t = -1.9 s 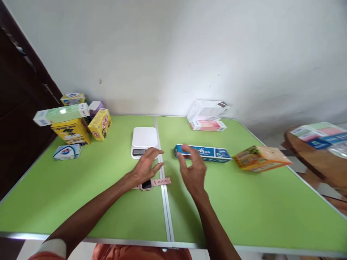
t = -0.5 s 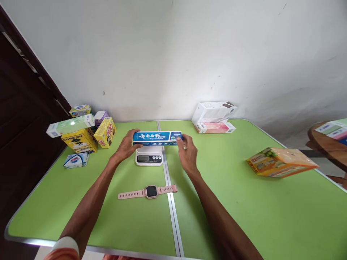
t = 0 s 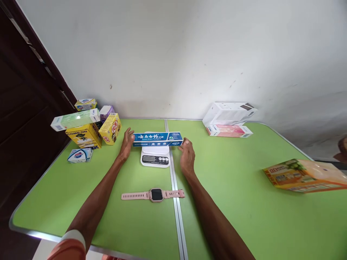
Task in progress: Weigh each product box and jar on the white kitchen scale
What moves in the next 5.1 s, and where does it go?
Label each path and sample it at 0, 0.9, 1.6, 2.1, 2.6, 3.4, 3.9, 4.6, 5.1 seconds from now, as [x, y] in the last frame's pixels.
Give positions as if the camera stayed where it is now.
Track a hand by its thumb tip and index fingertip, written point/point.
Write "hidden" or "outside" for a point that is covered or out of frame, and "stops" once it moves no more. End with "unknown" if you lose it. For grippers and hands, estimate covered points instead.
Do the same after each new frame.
blue toothpaste box: [158, 139] [158, 139] [158, 139] [158, 139] [159, 141] [83, 155] [91, 150] [78, 149] [78, 149]
right hand: [187, 141]/[181, 138] [186, 141]/[177, 141] [185, 141]/[177, 141] [182, 143]/[178, 135] [180, 143]/[177, 137] [94, 158]/[96, 151] unknown

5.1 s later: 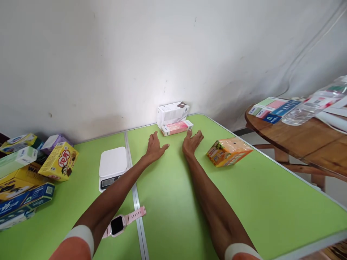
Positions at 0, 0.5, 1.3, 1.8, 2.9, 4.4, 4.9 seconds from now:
pink toothpaste box: [177, 128] [175, 128] [140, 149] [117, 159] [113, 160] [115, 164] [54, 193]
left hand: [169, 145]/[158, 132] [170, 136]/[163, 127] [121, 161]/[118, 148] [101, 170]/[97, 158] [85, 167]/[93, 161] [103, 171]/[99, 161] [31, 206]/[38, 189]
right hand: [191, 129]/[197, 128] [189, 122]/[189, 122] [156, 149]/[155, 145] [129, 158]/[132, 151] [133, 157]/[133, 156] [131, 161]/[132, 153] [78, 182]/[90, 169]

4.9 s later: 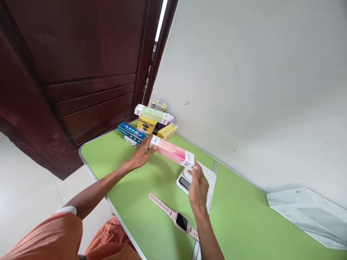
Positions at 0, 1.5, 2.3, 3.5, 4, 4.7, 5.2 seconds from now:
pink toothpaste box: [172, 152] [142, 128] stops
large white product box: [309, 214] [309, 214] [325, 212] [259, 184] [212, 166] stops
left hand: [158, 145]/[157, 136] [223, 200]/[230, 185] [305, 218]/[294, 189] [229, 185]/[229, 161] [199, 172]/[195, 156] [185, 155]/[185, 154] [187, 156]/[186, 154]
right hand: [196, 165]/[190, 159] [251, 203]/[244, 191] outside [294, 220]/[260, 202] [234, 192]/[224, 181] [245, 199]/[224, 188] [244, 199]/[223, 188]

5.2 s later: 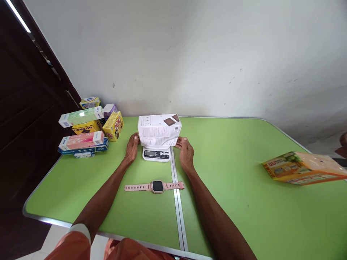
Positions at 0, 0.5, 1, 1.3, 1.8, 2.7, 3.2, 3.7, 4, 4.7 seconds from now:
large white product box: [159, 130] [160, 132] [164, 131] [164, 132] [125, 140] [82, 156] [78, 157] stops
orange carton: [304, 168] [304, 168] [304, 168] [304, 168] [304, 168] [304, 168] [304, 168] [304, 168] [306, 167] [201, 137]
left hand: [135, 136]/[140, 134] [137, 137]/[141, 134] [153, 143]/[140, 128] [154, 139]/[145, 128] [111, 151]/[106, 138] [76, 169]/[67, 163] [142, 160]/[137, 144] [269, 178]/[260, 153] [304, 181]/[288, 159] [195, 149]/[189, 138]
right hand: [185, 138]/[176, 139] [186, 138]/[175, 139] [180, 140]/[178, 133] [175, 139]/[172, 139] [139, 151]/[141, 150] unknown

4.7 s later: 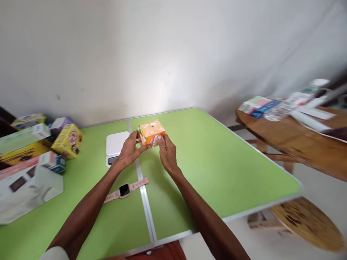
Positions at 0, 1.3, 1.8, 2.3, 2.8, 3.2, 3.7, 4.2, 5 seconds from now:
orange carton: [152, 134] [117, 138] [117, 138] [117, 138] [117, 138] [116, 136] [104, 146] [31, 218] [17, 225]
left hand: [149, 145]/[143, 136] [95, 144]/[97, 138] [97, 146]/[102, 140] [98, 145]/[101, 140] unknown
right hand: [160, 136]/[155, 139] [135, 137]/[132, 134] [134, 137]/[130, 139] [133, 137]/[130, 141] [133, 137]/[130, 142] [123, 136]/[121, 131] [105, 144]/[107, 143] [25, 221]/[28, 208] [46, 200]/[52, 186]

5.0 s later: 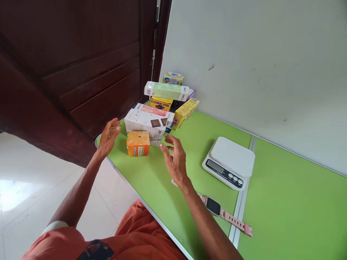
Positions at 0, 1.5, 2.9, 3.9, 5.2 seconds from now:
large white product box: [146, 126] [262, 145] [251, 145] [252, 143] outside
left hand: [121, 130]/[119, 121] [249, 139]/[235, 118] [214, 135]/[212, 133] [236, 145]/[225, 128] outside
right hand: [160, 144]/[162, 136] [274, 155]/[291, 146] [296, 175]/[256, 166] [300, 176]/[275, 158] outside

